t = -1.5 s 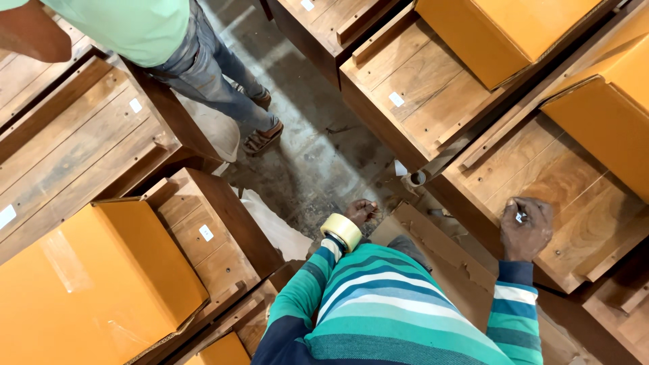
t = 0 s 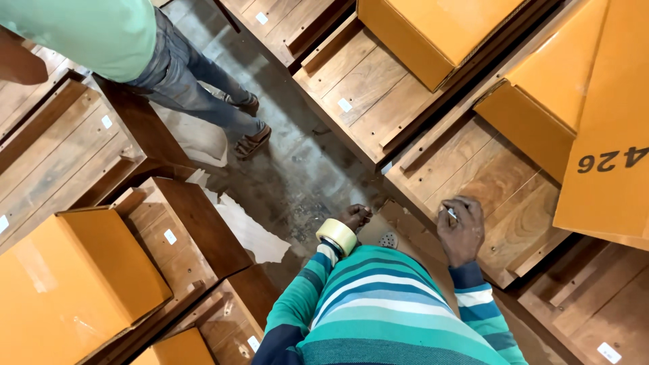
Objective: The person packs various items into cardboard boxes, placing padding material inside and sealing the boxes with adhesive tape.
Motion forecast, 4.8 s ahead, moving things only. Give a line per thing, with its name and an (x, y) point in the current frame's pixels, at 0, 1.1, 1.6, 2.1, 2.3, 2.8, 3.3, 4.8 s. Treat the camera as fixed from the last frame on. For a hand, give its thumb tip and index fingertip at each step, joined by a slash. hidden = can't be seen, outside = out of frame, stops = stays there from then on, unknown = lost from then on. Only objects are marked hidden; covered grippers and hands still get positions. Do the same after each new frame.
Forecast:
roll of clear adhesive tape: (337, 236) (342, 250) (342, 252) (345, 253) stops
left hand: (368, 208)/(370, 212) (371, 219)/(374, 222) stops

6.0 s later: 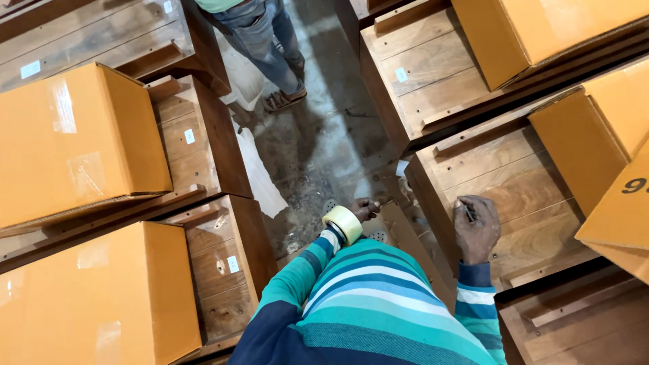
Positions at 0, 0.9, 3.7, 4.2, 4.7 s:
narrow orange cardboard box marked 426: (626, 213) (626, 213) hidden hidden (333, 3)
roll of clear adhesive tape: (343, 224) (344, 223) (285, 186) (228, 135) (218, 113)
left hand: (378, 202)/(378, 209) (380, 202)/(380, 208) (321, 135)/(321, 128) (267, 81)/(258, 67) (251, 65)/(246, 55)

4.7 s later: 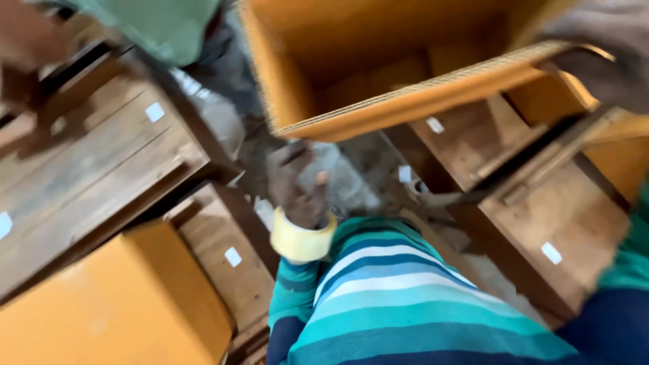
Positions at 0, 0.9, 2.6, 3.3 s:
narrow orange cardboard box marked 426: (401, 66) (410, 62) (490, 17) (472, 31)
roll of clear adhesive tape: (302, 236) (355, 230) (442, 189) (415, 198)
left hand: (327, 167)/(310, 152) (335, 162)/(300, 159) (431, 75)/(364, 94) (397, 83)/(354, 96)
right hand: (578, 70)/(562, 39) (589, 140)/(628, 115) outside outside

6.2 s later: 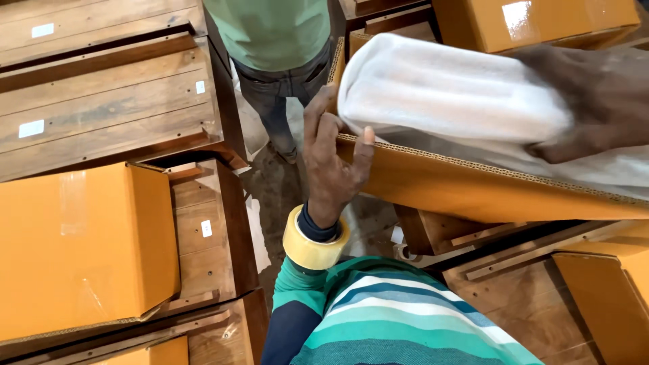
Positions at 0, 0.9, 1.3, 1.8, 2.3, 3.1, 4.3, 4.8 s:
narrow orange cardboard box marked 426: (487, 157) (448, 120) (435, 113) (429, 114) (431, 114) (438, 125) (432, 148) (411, 151)
item wrapped in white foam: (456, 96) (437, 161) (417, 135) (428, 135) (445, 135) (445, 135) (445, 135) (434, 136)
roll of clear adhesive tape: (314, 239) (288, 215) (306, 210) (304, 220) (306, 224) (304, 231) (267, 179) (270, 139)
left hand: (368, 126)/(346, 128) (341, 127)/(326, 134) (335, 118)/(313, 122) (321, 118)/(299, 120) (318, 120)/(295, 120) (314, 118)/(293, 121) (313, 121)/(315, 120) (387, 173)/(389, 157)
right hand: (568, 143)/(556, 56) (451, 173)/(423, 122) (499, 121)/(500, 108) unknown

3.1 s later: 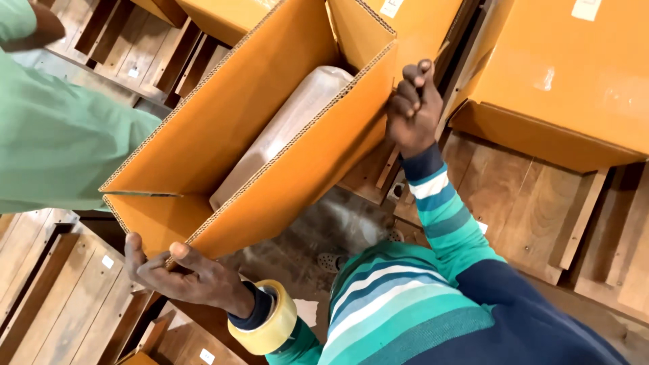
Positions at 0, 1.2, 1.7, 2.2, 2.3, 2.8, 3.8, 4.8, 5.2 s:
narrow orange cardboard box marked 426: (269, 142) (286, 158) (289, 163) (289, 146) (286, 143) (277, 141) (240, 144) (250, 154) (254, 155)
item wrapped in white foam: (284, 135) (284, 135) (288, 140) (290, 115) (283, 122) (189, 140) (189, 140) hidden hidden
roll of clear adhesive tape: (264, 318) (184, 328) (191, 267) (193, 224) (190, 224) (127, 253) (163, 296) (175, 295) (172, 299)
left hand: (170, 248)/(171, 256) (165, 258)/(179, 243) (290, 196)/(282, 182) (291, 171)/(294, 128) (291, 170)/(294, 127) (202, 185)/(225, 166) (182, 215)/(211, 203) (184, 195)/(140, 185) (182, 199)/(169, 187)
right hand: (434, 71)/(427, 69) (392, 44)/(418, 30) (353, 75)/(359, 25) (338, 76)/(343, 46) (334, 98)/(338, 63) (350, 131)/(326, 92) (304, 151)/(301, 135) (261, 177)/(242, 144) (247, 159)/(229, 134)

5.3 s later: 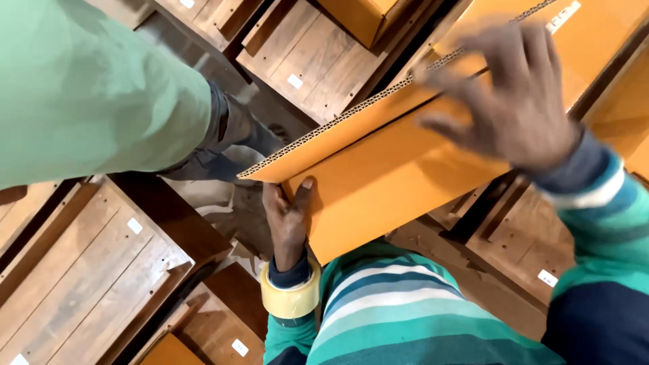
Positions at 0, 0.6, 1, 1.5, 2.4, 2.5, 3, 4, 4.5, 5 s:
narrow orange cardboard box marked 426: (406, 152) (432, 157) (437, 159) (424, 151) (448, 157) (449, 156) (448, 164) (453, 178) (490, 173) (490, 173)
roll of clear adhesive tape: (290, 289) (294, 284) (300, 282) (314, 291) (362, 301) (356, 303) (354, 311) (360, 311) (415, 183) (477, 38)
left hand: (311, 179)/(297, 161) (304, 188)/(296, 177) (291, 204)/(310, 184) (389, 224)/(392, 177) (436, 189)/(427, 159) (428, 184)/(426, 160) (460, 232)/(435, 189) (455, 222)/(453, 188) unknown
right hand: (419, 121)/(415, 82) (444, 175)/(448, 144) (453, 211)/(437, 166) (442, 204)/(437, 157) (575, 72)/(544, 55) (579, 74)/(550, 56) (589, 82)/(553, 67) (516, 96)/(512, 76) (507, 140)/(530, 88) (475, 84)/(513, 47)

